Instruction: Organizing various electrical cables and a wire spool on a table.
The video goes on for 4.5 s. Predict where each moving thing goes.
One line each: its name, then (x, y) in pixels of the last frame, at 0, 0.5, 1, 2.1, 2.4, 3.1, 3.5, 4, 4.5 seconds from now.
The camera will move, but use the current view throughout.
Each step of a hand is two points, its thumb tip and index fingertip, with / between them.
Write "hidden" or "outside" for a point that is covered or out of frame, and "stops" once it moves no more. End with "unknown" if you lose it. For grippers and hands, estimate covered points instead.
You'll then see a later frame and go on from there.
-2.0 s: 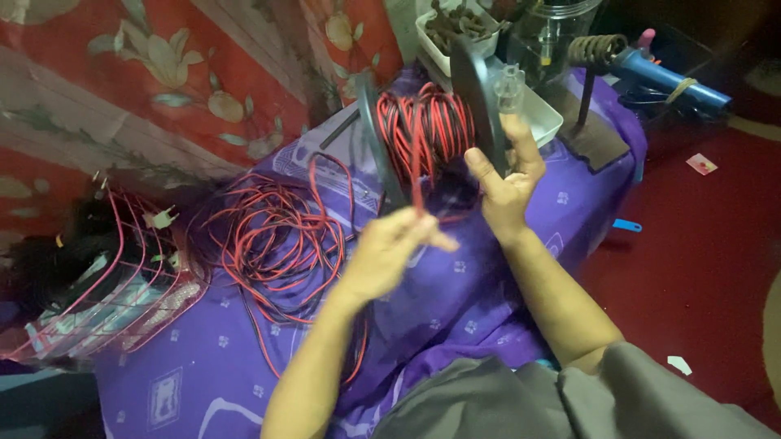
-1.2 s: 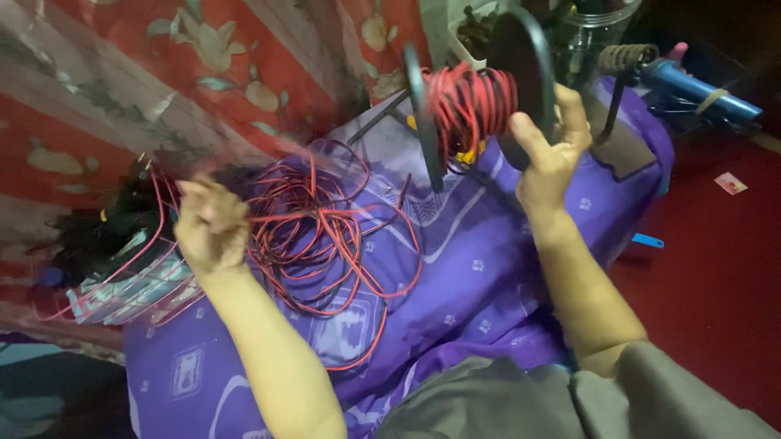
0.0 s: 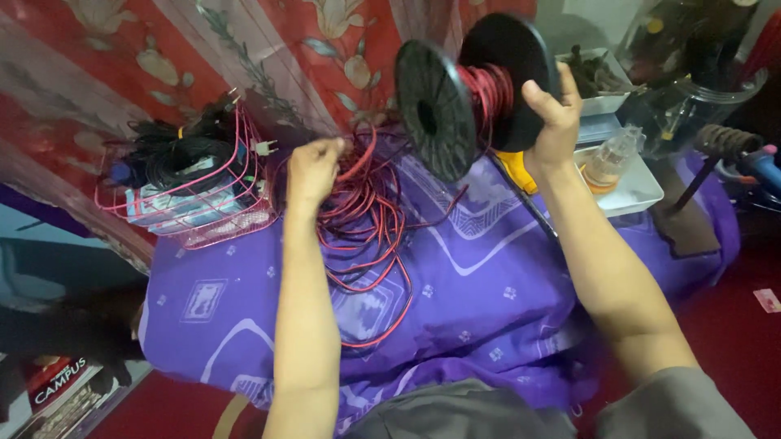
black spool wound with red-black wire: (476, 95) (499, 88) (469, 112) (475, 103) (444, 133) (444, 132) (455, 124) (450, 131) (447, 121)
left hand: (338, 142)/(342, 153) (241, 165)/(259, 179) (296, 132)/(298, 132) (293, 144)/(285, 123) (395, 161)/(379, 137) (399, 165)/(393, 156) (382, 178)/(374, 153) (360, 141)/(349, 150) (398, 177)/(371, 143)
right hand: (529, 91)/(536, 66) (535, 83)/(548, 63) (510, 103)/(515, 77) (517, 99)/(527, 71) (473, 126)/(481, 102) (471, 125)/(481, 101) (484, 112)/(504, 91) (453, 147)/(467, 112) (404, 188)/(389, 171)

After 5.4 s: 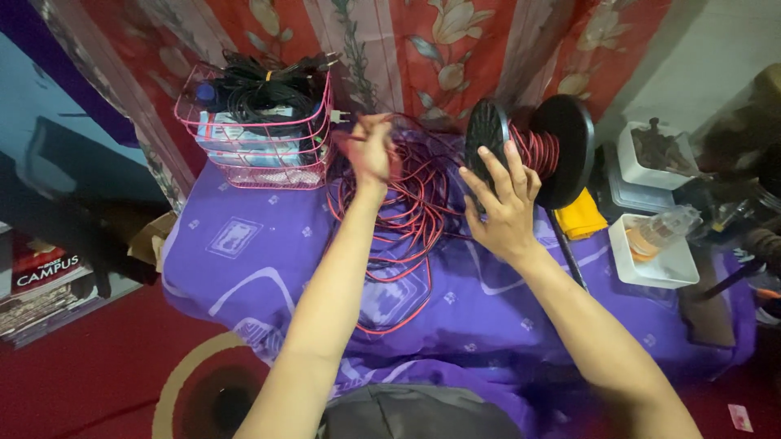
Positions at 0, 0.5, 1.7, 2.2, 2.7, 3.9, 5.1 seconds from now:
black spool wound with red-black wire: (530, 150) (534, 148) (534, 152) (532, 161) (579, 128) (626, 116) (625, 123)
loose red-black wire: (397, 207) (401, 210) (397, 204) (393, 186) (389, 205) (437, 197) (403, 187)
left hand: (385, 123)/(388, 121) (441, 181)/(428, 152) (431, 160)/(420, 149) (372, 104)/(371, 104) (415, 134)/(373, 90) (463, 157)/(476, 133) (275, 108)/(299, 103)
right hand: (469, 197)/(463, 172) (486, 183)/(518, 136) (497, 179)/(516, 151) (573, 140)/(592, 131) (646, 135)/(637, 115) (659, 144)/(676, 134) (686, 146)/(695, 129)

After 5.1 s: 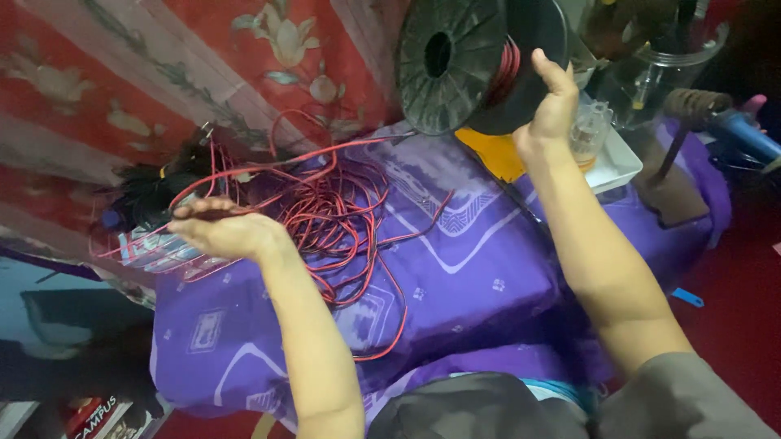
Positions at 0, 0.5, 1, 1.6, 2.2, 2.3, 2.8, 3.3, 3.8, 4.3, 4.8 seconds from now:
black spool wound with red-black wire: (482, 63) (478, 64) (421, 91) (445, 88) (493, 65) (482, 76) (472, 78) (429, 92) (411, 123) (443, 95) (508, 57)
left hand: (165, 224)/(187, 206) (304, 153)/(270, 139) (432, 177)/(372, 146) (313, 156)/(311, 145) (195, 209)/(173, 192) (170, 206)/(144, 189) (302, 169)/(281, 148) (443, 176)/(363, 144) (355, 160)/(361, 164) (254, 167)/(268, 191) (182, 197)/(219, 231)
right hand: (542, 57)/(546, 35) (513, 67)/(531, 52) (463, 97)/(481, 76) (500, 84)/(505, 51) (534, 63)/(551, 38) (524, 68)/(539, 43) (516, 76)/(529, 50) (465, 105)/(489, 81) (444, 116)/(454, 89) (501, 87)/(503, 49) (545, 59)/(567, 32)

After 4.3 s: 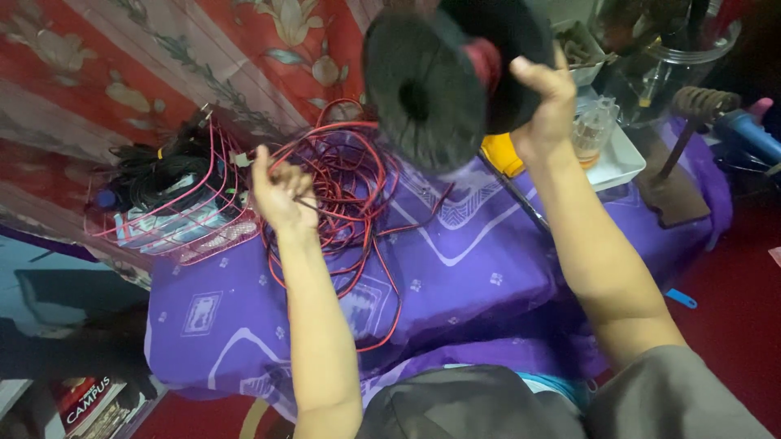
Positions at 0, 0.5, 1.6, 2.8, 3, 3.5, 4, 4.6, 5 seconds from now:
black spool wound with red-black wire: (454, 80) (522, 43) (421, 98) (476, 70) (504, 78) (510, 85) (437, 99) (449, 97) (429, 130)
loose red-black wire: (334, 201) (328, 202) (322, 213) (310, 219) (303, 213) (306, 215) (329, 218) (318, 225) (325, 223)
left hand: (257, 150)/(270, 175) (184, 177)/(220, 213) (426, 164)/(374, 144) (417, 174)/(394, 142) (402, 171)/(391, 151) (434, 182)/(435, 164) (286, 90)/(303, 107) (375, 162)/(381, 165) (352, 103)/(349, 129)
right hand: (514, 74)/(519, 34) (561, 47)/(585, 18) (447, 112)/(471, 84) (558, 52)/(526, 39) (565, 52)/(536, 34) (565, 62)/(547, 26) (471, 101)/(473, 62) (511, 86)/(503, 44) (476, 124)/(480, 94)

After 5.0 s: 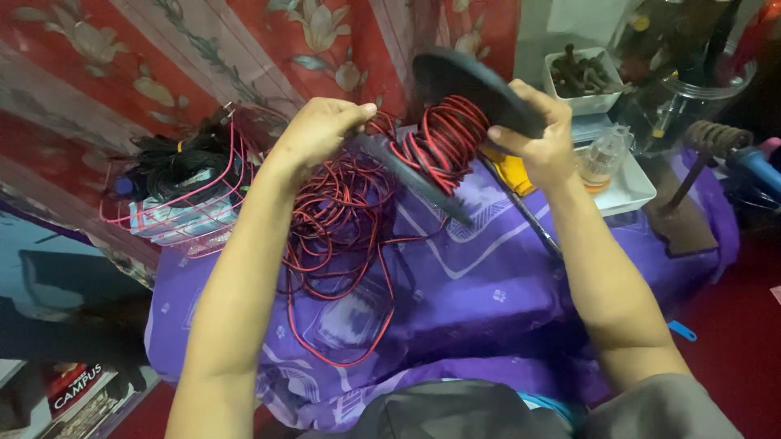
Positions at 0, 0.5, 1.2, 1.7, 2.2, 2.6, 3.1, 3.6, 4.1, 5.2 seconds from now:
black spool wound with red-black wire: (445, 137) (461, 91) (475, 86) (442, 118) (451, 105) (475, 96) (448, 122) (440, 114) (478, 85) (437, 128)
loose red-black wire: (336, 222) (306, 223) (314, 224) (326, 222) (326, 222) (327, 223) (333, 226) (341, 237) (331, 220) (329, 212)
left hand: (371, 106)/(366, 131) (425, 138)/(423, 147) (397, 165)/(401, 159) (345, 69)/(328, 86) (466, 169)/(453, 164) (465, 220)/(465, 218) (365, 107)/(362, 122) (403, 104)/(396, 127) (489, 201)/(482, 197) (367, 36)/(353, 63)
right hand: (493, 134)/(498, 105) (503, 112)/(504, 80) (533, 104)/(541, 74) (492, 125)/(507, 89) (496, 115)/(502, 102) (518, 105)/(539, 73) (506, 126)/(521, 73) (491, 124)/(488, 94) (526, 102)/(543, 80) (486, 128)/(490, 101)

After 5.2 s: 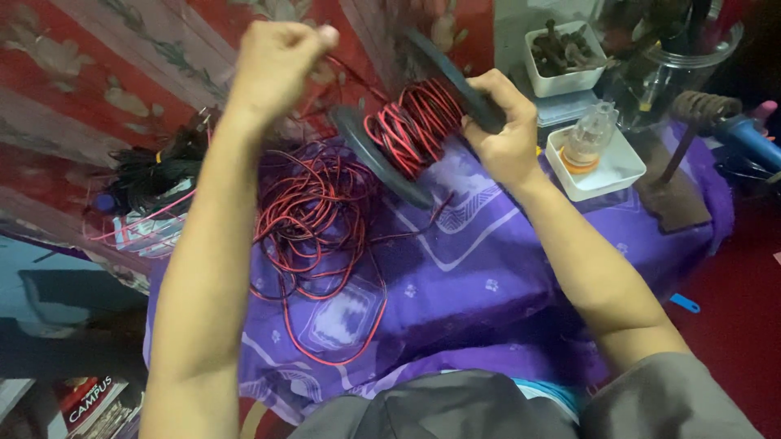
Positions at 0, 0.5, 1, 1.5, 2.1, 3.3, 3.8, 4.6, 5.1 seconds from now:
black spool wound with red-black wire: (415, 124) (448, 85) (449, 90) (440, 106) (433, 114) (432, 101) (422, 127) (452, 85) (416, 129)
loose red-black wire: (312, 217) (307, 220) (319, 224) (320, 227) (328, 242) (314, 230) (325, 235) (320, 213) (314, 214)
left hand: (335, 35)/(324, 64) (446, 153)/(435, 160) (458, 189)/(459, 196) (368, 133)/(362, 128) (412, 102)/(398, 111) (362, 139)/(365, 138) (390, 108)/(381, 120) (430, 153)/(425, 146) (340, 65)/(332, 83)
right hand: (465, 121)/(466, 93) (495, 96)/(500, 69) (493, 98)/(508, 72) (498, 114)/(503, 63) (473, 121)/(466, 87) (489, 113)/(498, 60) (457, 126)/(449, 95) (503, 100)/(514, 66) (474, 124)/(479, 82)

